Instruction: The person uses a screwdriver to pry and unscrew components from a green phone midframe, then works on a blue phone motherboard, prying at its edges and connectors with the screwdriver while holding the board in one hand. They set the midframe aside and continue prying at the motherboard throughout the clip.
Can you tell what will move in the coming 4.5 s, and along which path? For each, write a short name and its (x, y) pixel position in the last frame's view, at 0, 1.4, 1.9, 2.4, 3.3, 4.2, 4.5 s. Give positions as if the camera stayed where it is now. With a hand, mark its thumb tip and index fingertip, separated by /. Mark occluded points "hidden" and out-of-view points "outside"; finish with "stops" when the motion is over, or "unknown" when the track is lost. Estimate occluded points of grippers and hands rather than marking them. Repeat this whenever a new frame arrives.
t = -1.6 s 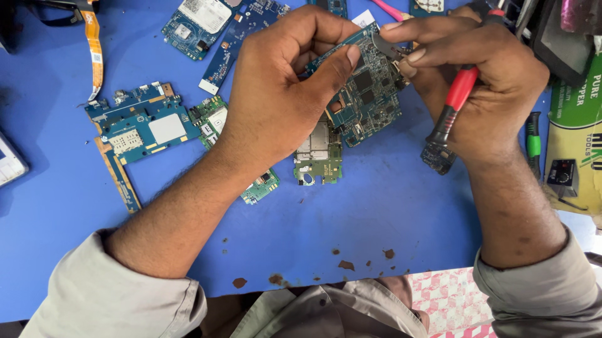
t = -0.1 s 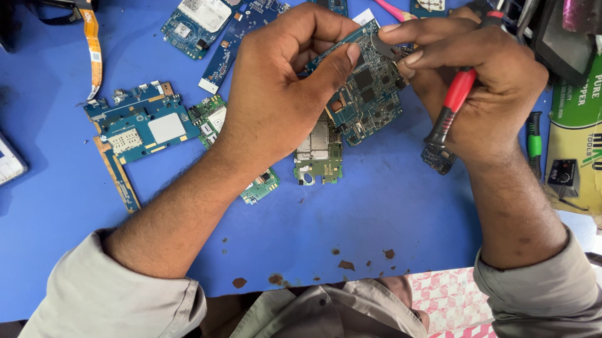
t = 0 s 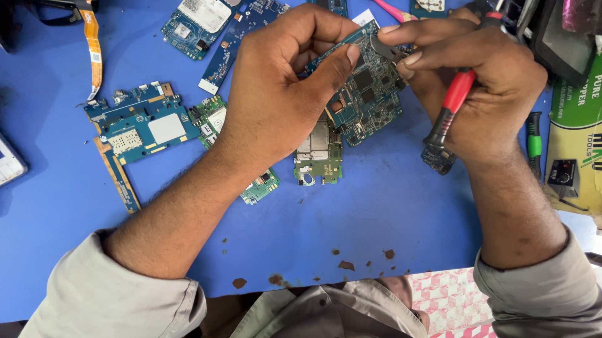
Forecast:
blue-green phone motherboard with black chips: (355, 83) (354, 85) (346, 86) (347, 87) (347, 90) (351, 94) (350, 94)
red and black screwdriver: (458, 92) (451, 87) (439, 86) (437, 87) (426, 94) (435, 92) (434, 94)
small metal scalpel blade: (389, 51) (383, 51) (380, 55) (381, 54) (373, 64) stops
left hand: (355, 53)/(356, 40) (357, 60)/(354, 43) (353, 60)/(351, 48) (350, 60)/(348, 47) (351, 67)/(359, 53) (358, 67)/(368, 53) (361, 64)/(368, 57)
right hand: (414, 62)/(421, 61) (400, 55)/(421, 56) (388, 66)/(405, 57) (385, 70)/(400, 52) (379, 75)/(386, 58) (386, 72)/(394, 56) (390, 70)/(394, 64)

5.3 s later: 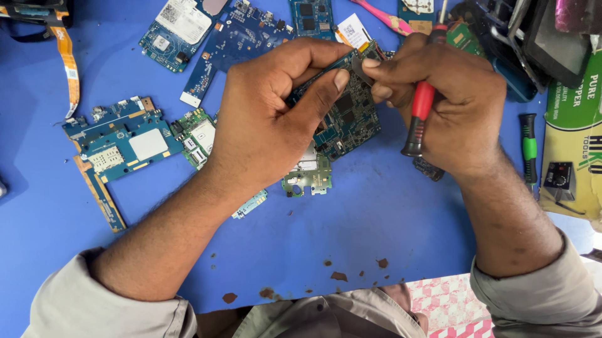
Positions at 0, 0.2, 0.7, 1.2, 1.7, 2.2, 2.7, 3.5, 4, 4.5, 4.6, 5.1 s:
red and black screwdriver: (422, 100) (425, 100) (432, 104) (430, 105) (430, 104) (434, 105) (430, 107) stops
left hand: (346, 76)/(355, 58) (345, 84)/(349, 47) (352, 84)/(347, 61) (352, 89)/(349, 66) (352, 93)/(352, 67) (351, 89)/(355, 55) (353, 89)/(346, 67) (356, 88)/(352, 67) (356, 86)/(351, 63) (351, 90)/(350, 62) stops
right hand: (371, 82)/(377, 72) (374, 79)/(379, 67) (376, 83)/(389, 75) (374, 88)/(383, 71) (382, 86)/(381, 70) (382, 84)/(392, 72) (383, 88)/(389, 77) (383, 81)/(388, 71) (385, 81)/(388, 73) (379, 83)/(386, 72) (376, 86)/(382, 73) (382, 83)/(385, 71)

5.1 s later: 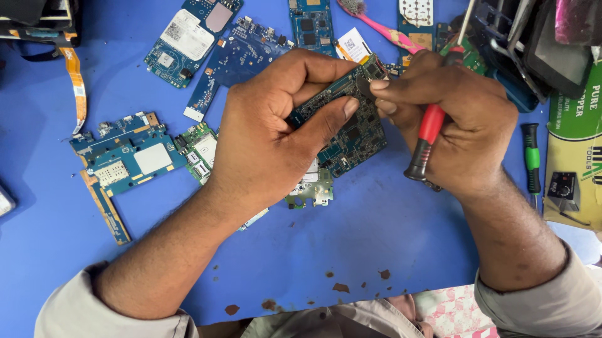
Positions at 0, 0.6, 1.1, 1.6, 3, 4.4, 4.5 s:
red and black screwdriver: (431, 124) (430, 127) (423, 125) (426, 123) (428, 120) (415, 123) (416, 122)
left hand: (351, 103)/(347, 74) (350, 102)/(344, 78) (345, 101)/(337, 74) (346, 99)/(338, 74) (344, 99)/(334, 74) (343, 103)/(331, 82) (345, 104)/(333, 84)
right hand: (382, 97)/(385, 86) (382, 94)/(385, 87) (383, 98)/(376, 86) (376, 93)/(378, 83) (394, 89)/(386, 82) (364, 104)/(369, 84) (365, 105)/(367, 84)

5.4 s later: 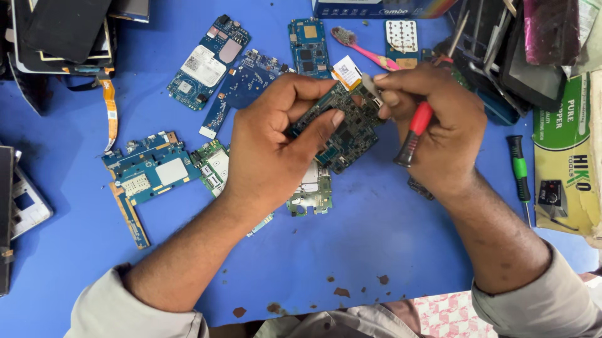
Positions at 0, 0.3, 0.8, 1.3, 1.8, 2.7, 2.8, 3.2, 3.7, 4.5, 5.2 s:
blue-green phone motherboard with black chips: (336, 127) (308, 110) (291, 102) (328, 134) (333, 129) (319, 116) (318, 117) (317, 117) (314, 112) (312, 119) (313, 124)
red and black screwdriver: (420, 118) (401, 125) (375, 149) (388, 146) (403, 146) (402, 166) (407, 168) (410, 170) (409, 167) (440, 138) (448, 125)
small metal scalpel blade: (373, 89) (363, 115) hidden hidden hidden (358, 149) stops
left hand: (338, 117)/(330, 90) (314, 89)/(309, 60) (300, 71)/(279, 43) (347, 115)/(344, 72) (345, 124)/(363, 83) (334, 106)/(342, 76) (334, 106)/(343, 77) (338, 109)/(340, 87) (335, 107)/(335, 85) (337, 112)/(339, 93) (339, 118)/(344, 103)
right hand: (385, 90)/(386, 81) (373, 98)/(370, 95) (358, 146)/(349, 136) (347, 157)/(362, 130) (369, 126)/(367, 138) (363, 141)/(378, 129) (363, 138)/(379, 126) (365, 142)/(383, 129) (363, 137)/(374, 126) (380, 129)/(383, 113) (389, 124)/(385, 109)

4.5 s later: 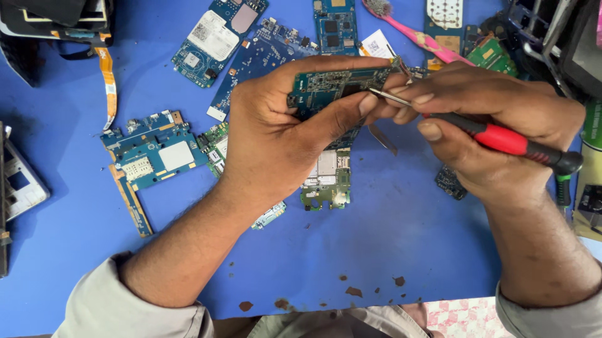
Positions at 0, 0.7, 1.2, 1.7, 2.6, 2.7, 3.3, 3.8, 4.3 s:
red and black screwdriver: (491, 136) (501, 120) (505, 117) (505, 114) (512, 109) (511, 110) (513, 114) (509, 122) (503, 124)
left hand: (367, 98)/(372, 75) (369, 105)/(376, 88) (368, 106)/(375, 88) (369, 107)/(376, 89) (368, 104)/(376, 93) (364, 103)/(373, 91) (367, 100)/(379, 75) (370, 101)/(379, 72) (369, 102)/(377, 71)
right hand: (417, 121)/(422, 102) (427, 114)/(423, 96) (439, 123)/(427, 101) (439, 120)/(427, 99) (443, 115)/(437, 102) (445, 114)/(438, 98) (442, 107)/(435, 92) (432, 111)/(440, 92) (424, 106)/(432, 91)

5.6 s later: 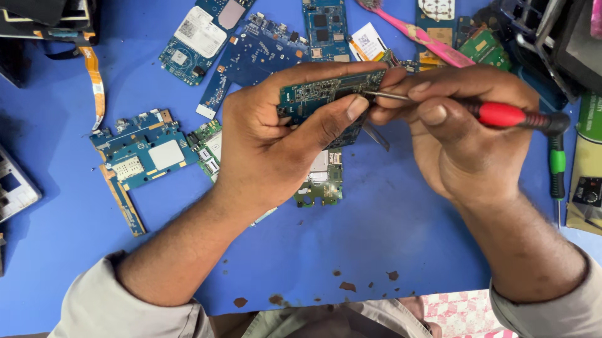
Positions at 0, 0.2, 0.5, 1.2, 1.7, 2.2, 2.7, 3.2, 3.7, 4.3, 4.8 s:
blue-green phone motherboard with black chips: (330, 108) (331, 112) (334, 114) (334, 108) (338, 107) (335, 109) (331, 106) (334, 112) (342, 113) (348, 117) (343, 112)
red and black screwdriver: (489, 112) (494, 107) (498, 105) (494, 106) (485, 102) (487, 98) (479, 101) (466, 124) (438, 133) stops
left hand: (354, 104)/(359, 81) (360, 108)/(368, 82) (363, 110)/(369, 84) (357, 101)/(362, 73) (355, 107)/(363, 68) (352, 106)/(358, 77) (349, 94)/(357, 70) (353, 96)/(364, 66) (363, 114)/(374, 70) (369, 118)/(372, 87) (363, 114)/(371, 76)
right hand: (436, 110)/(423, 101) (442, 102)/(430, 103) (455, 104)/(438, 100) (445, 93)/(434, 90) (447, 103)/(438, 94) (459, 89)/(441, 93) (448, 94)/(431, 87) (402, 90)/(434, 69) (370, 99)/(391, 84) (377, 96)/(397, 89) (382, 97)/(399, 91)

